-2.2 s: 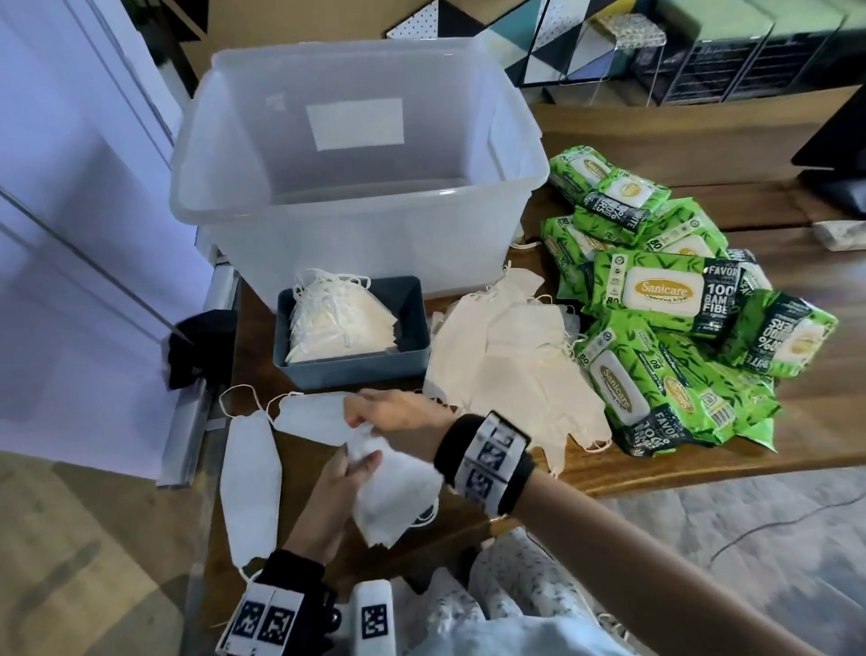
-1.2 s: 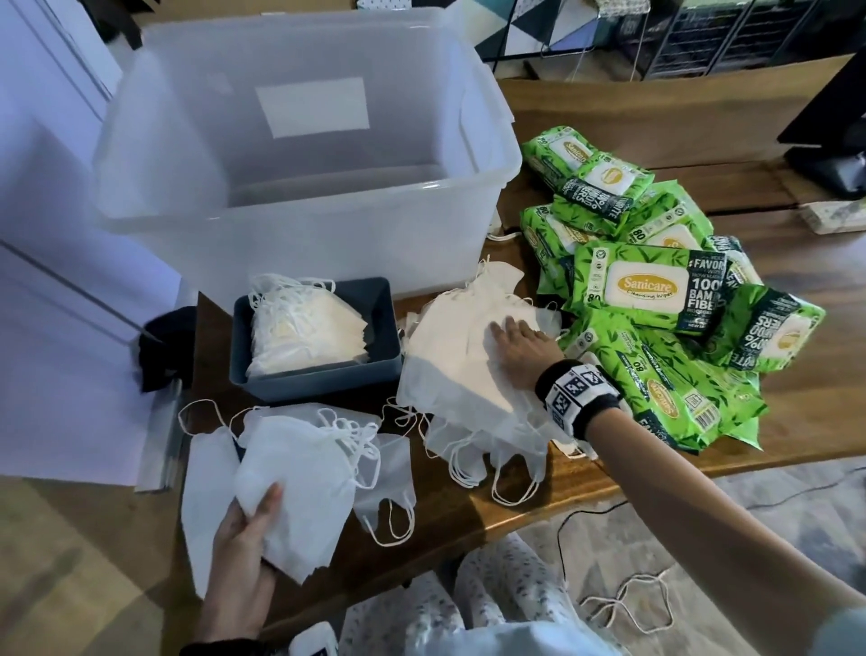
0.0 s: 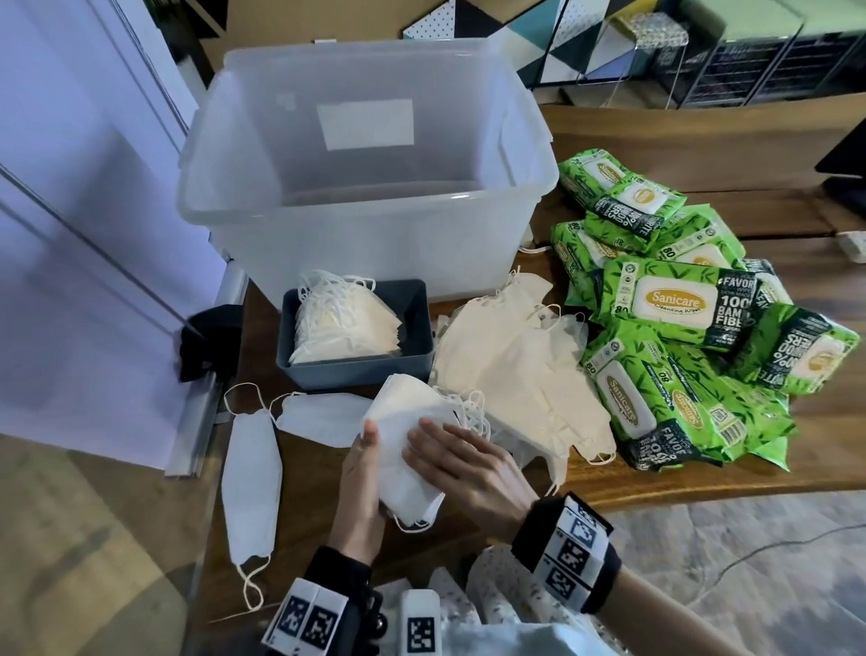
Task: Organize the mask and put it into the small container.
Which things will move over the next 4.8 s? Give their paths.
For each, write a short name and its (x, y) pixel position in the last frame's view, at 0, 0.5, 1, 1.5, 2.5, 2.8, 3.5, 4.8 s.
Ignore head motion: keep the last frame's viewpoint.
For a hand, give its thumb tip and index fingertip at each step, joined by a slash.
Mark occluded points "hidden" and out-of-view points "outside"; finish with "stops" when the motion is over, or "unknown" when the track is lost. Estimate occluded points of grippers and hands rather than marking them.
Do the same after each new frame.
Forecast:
stack of white folded masks: (409, 444) (392, 418) (368, 442) (360, 427) (264, 473) (259, 477) (293, 471) (364, 426)
loose pile of white masks: (517, 372) (517, 372) (517, 372) (517, 372) (506, 344) (556, 296) (512, 366) (518, 355)
white folded mask: hidden hidden hidden hidden hidden hidden (527, 363) (509, 388)
left hand: (371, 420)/(394, 423) (363, 402)/(361, 401) (335, 431)/(326, 417) (342, 434)/(349, 421) (244, 478)/(240, 459) (238, 484)/(247, 470) (286, 469)/(283, 449) (348, 417)/(348, 403)
right hand: (433, 463)/(409, 443) (430, 438)/(427, 435) (384, 457)/(387, 426) (371, 456)/(385, 420) (527, 370)/(507, 337) (571, 318)/(574, 303) (564, 385)/(584, 380) (521, 344)/(518, 330)

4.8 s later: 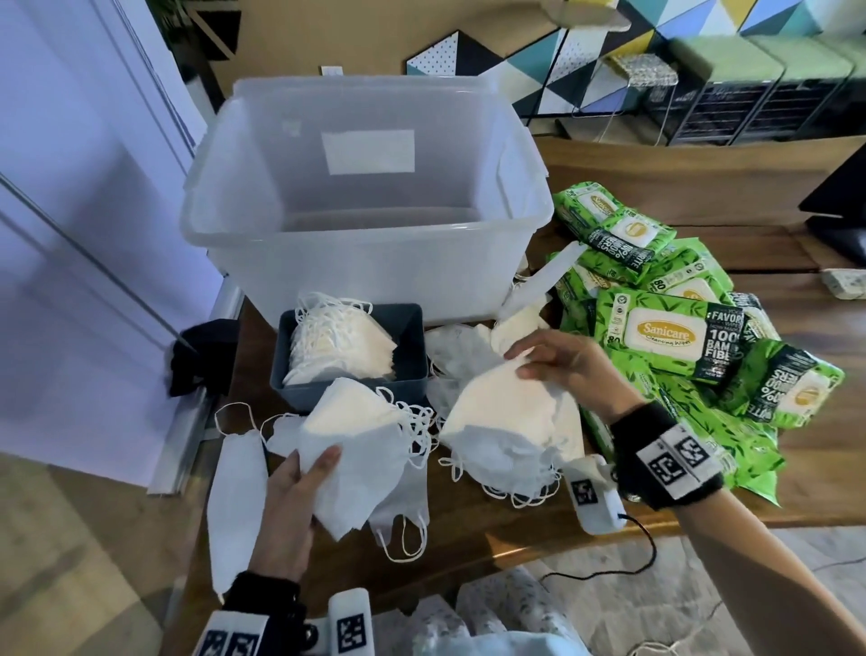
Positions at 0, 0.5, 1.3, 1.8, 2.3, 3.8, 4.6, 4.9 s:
stack of white folded masks: (355, 452) (397, 481) (369, 453) (353, 467) (357, 466) (354, 470) (332, 470) (333, 477)
white folded mask: (501, 417) (414, 470) hidden hidden hidden hidden hidden hidden
left hand: (339, 443)/(339, 428) (359, 428)/(394, 443) (349, 447)/(349, 439) (350, 455)/(332, 442) (360, 459)/(332, 440) (351, 458)/(348, 449) (337, 468)/(325, 447) (330, 464)/(323, 452)
right hand: (513, 374)/(511, 360) (379, 429)/(375, 410) (386, 439)/(384, 440) (406, 418)/(405, 420) (384, 434)/(400, 404) (380, 426)/(370, 416) (384, 438)/(371, 431) (390, 424)/(390, 396)

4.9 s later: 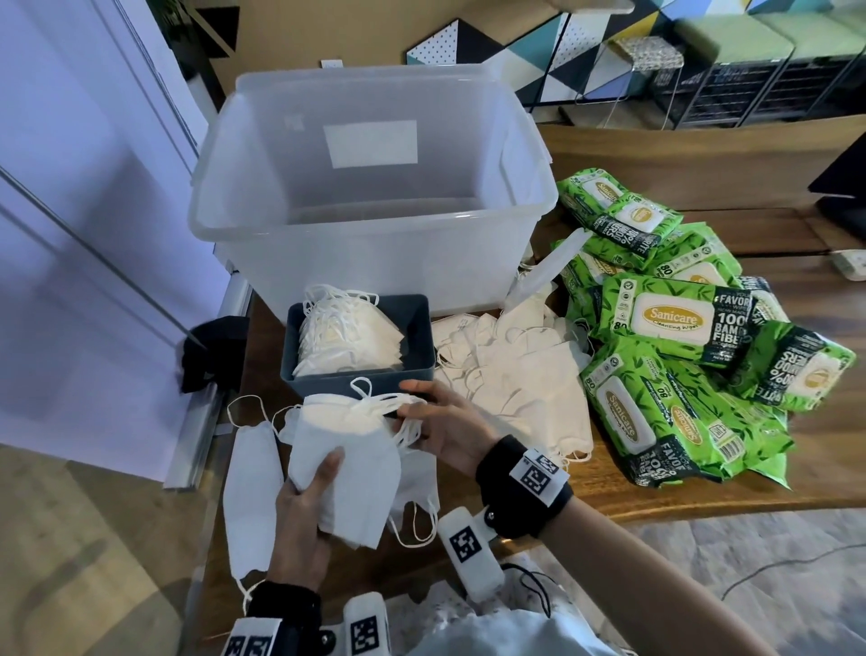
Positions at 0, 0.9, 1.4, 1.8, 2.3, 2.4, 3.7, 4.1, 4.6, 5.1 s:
stack of white folded masks: (346, 463) (344, 486) (339, 489) (337, 479) (343, 470) (338, 472) (396, 473) (372, 504) (335, 482) (318, 490)
white folded mask: hidden hidden hidden (519, 402) (510, 367) (512, 359) (432, 474) hidden hidden hidden
white folded mask: hidden hidden hidden hidden hidden hidden hidden hidden (509, 372) (516, 356)
left hand: (344, 450)/(336, 439) (351, 467)/(342, 456) (338, 467)/(331, 467) (334, 457)/(328, 455) (338, 445)/(330, 443) (335, 447)/(327, 446) (384, 432)/(386, 443) (370, 468)/(369, 471) (336, 460)/(322, 458) (315, 464)/(305, 469)
right hand: (401, 411)/(400, 384) (392, 433)/(385, 415) (398, 428)/(402, 422) (499, 410)/(496, 385) (513, 341)/(532, 337) (526, 328)/(543, 326) (442, 428)/(425, 422) (381, 449)/(342, 428) (482, 386)/(509, 351) (517, 353)/(538, 343)

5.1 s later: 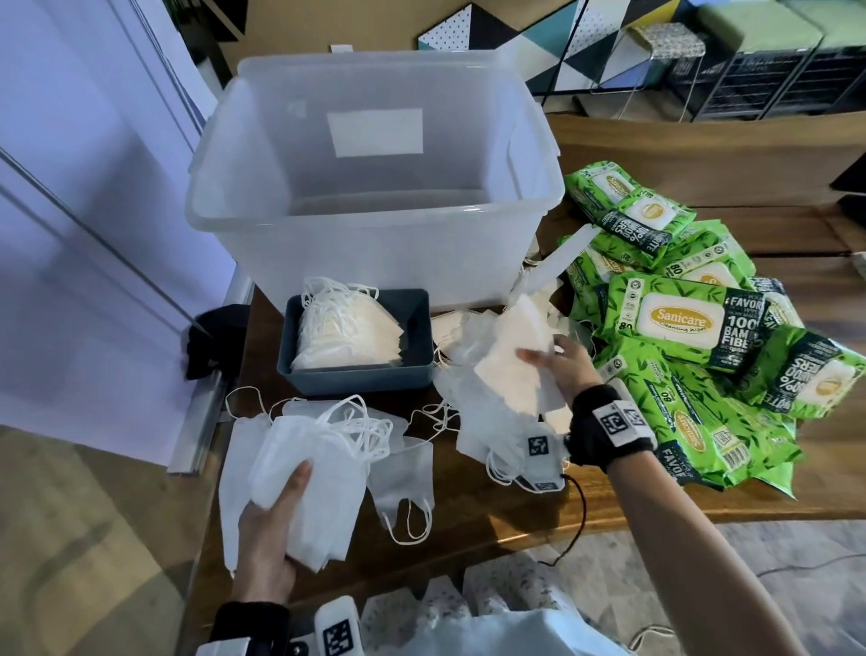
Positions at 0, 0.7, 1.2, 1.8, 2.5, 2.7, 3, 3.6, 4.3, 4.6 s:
stack of white folded masks: (311, 484) (342, 465) (356, 455) (315, 485) (328, 459) (349, 456) (378, 465) (328, 428) (361, 430) (358, 425)
white folded mask: (517, 354) (500, 371) (495, 363) (491, 384) (481, 383) (466, 449) (395, 454) hidden hidden hidden
left hand: (308, 459)/(300, 463) (341, 443)/(332, 442) (350, 436)/(345, 433) (308, 467)/(296, 464) (322, 444)/(308, 436) (340, 435)/(332, 428) (330, 416)/(363, 430) (310, 409)/(312, 406) (338, 419)/(329, 397) (332, 416)/(321, 401)
right hand: (518, 351)/(540, 341) (450, 412)/(455, 358) (533, 341)/(522, 338) (530, 431)/(506, 406) (534, 380)/(535, 353) (486, 388)/(478, 377) (391, 397)/(375, 390) (399, 436)/(397, 428) (364, 447)/(361, 396) (362, 444)/(381, 384)

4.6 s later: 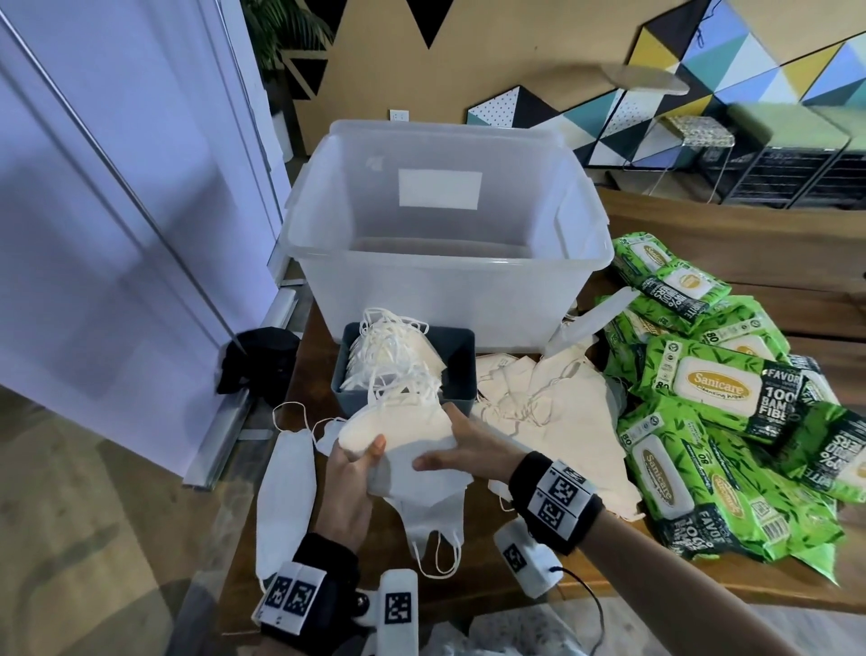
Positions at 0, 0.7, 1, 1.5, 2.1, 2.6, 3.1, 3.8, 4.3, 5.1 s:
stack of white folded masks: (403, 446) (365, 423) (373, 426) (376, 426) (377, 437) (393, 438) (381, 444) (378, 450) (363, 465) (437, 401)
left hand: (381, 434)/(369, 420) (374, 418)/(368, 412) (384, 426)/(372, 406) (395, 436)/(370, 398) (391, 443)/(368, 409) (407, 442)/(389, 415) (395, 444)/(377, 417) (390, 440)/(374, 422) (372, 446)/(366, 436) (447, 385)/(440, 379)
right hand: (408, 464)/(427, 410) (381, 446)/(389, 404) (402, 401)/(400, 376) (428, 388)/(420, 378) (430, 376)/(426, 367) (445, 378)/(448, 369) (407, 398)/(421, 379) (426, 383)/(441, 345) (405, 419)/(424, 393) (442, 417)/(430, 403)

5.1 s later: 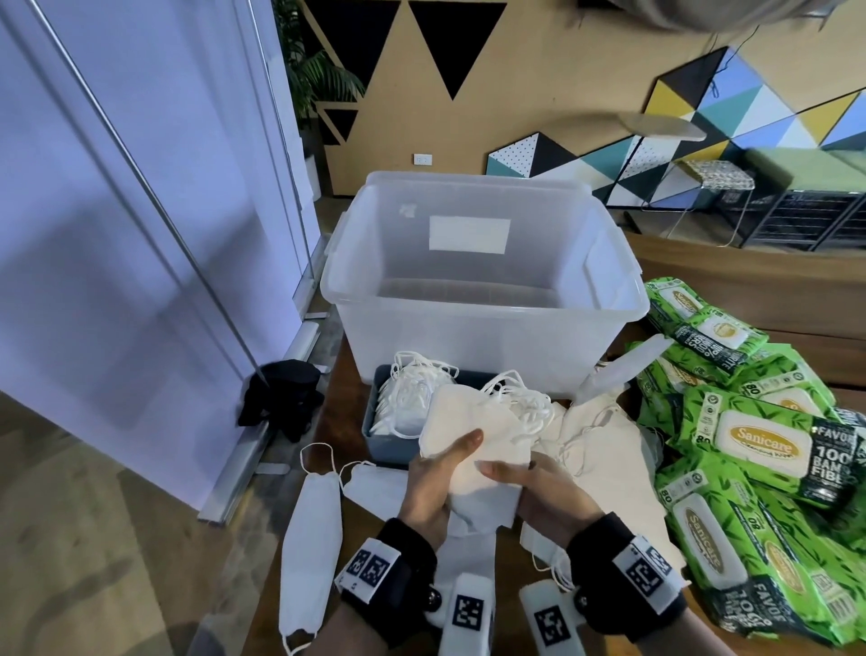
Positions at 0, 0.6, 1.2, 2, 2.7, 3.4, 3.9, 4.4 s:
stack of white folded masks: (474, 453) (459, 441) (508, 417) (410, 414) (413, 409) (410, 412) (419, 414) (419, 414)
left hand: (484, 437)/(475, 429) (458, 421)/(463, 424) (394, 420)/(418, 420) (375, 389)/(414, 379) (359, 425)/(371, 394) (359, 430)/(369, 397) (339, 463)/(346, 445) (499, 555)/(516, 548)
right hand: (479, 471)/(466, 455) (457, 455)/(456, 425) (511, 436)/(506, 412) (432, 436)/(433, 414) (445, 429)/(439, 410) (429, 378)/(463, 396) (524, 414)/(508, 410) (541, 408)/(542, 394)

